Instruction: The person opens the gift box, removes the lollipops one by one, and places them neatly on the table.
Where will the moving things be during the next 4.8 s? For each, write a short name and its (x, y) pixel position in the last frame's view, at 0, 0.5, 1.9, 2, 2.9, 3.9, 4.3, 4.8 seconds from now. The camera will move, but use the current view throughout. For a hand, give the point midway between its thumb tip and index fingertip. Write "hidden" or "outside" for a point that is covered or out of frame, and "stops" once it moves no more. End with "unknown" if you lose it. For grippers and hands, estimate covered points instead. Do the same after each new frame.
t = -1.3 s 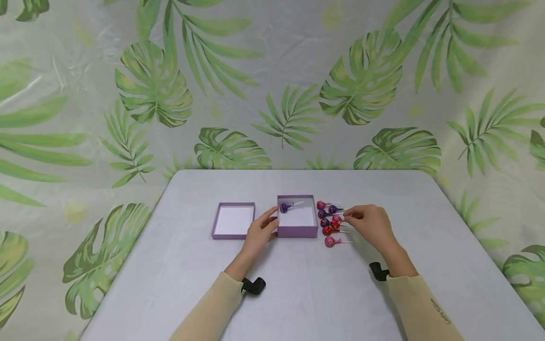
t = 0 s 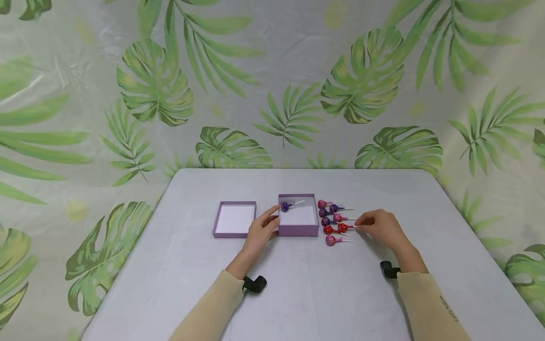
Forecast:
purple lollipop: (285, 207) (285, 207) (285, 207) (285, 207) (285, 212) (288, 220) (289, 209) (301, 203)
right hand: (358, 226) (356, 228) (313, 201) (306, 201) (291, 211) (293, 209) (298, 203) (313, 199)

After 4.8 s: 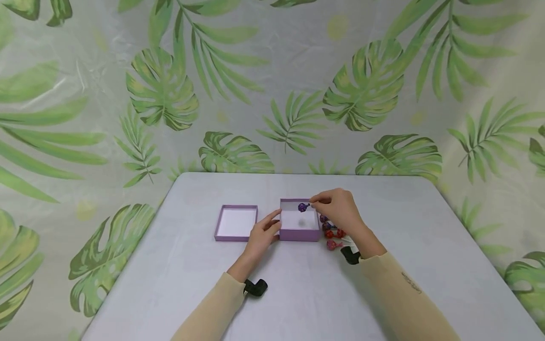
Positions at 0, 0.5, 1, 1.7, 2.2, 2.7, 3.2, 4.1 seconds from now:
purple lollipop: (302, 207) (320, 211) (334, 216) (342, 237) (341, 241) stops
right hand: (315, 203) (333, 207) (349, 216) (357, 233) (357, 237) (360, 247) (360, 242) (348, 257)

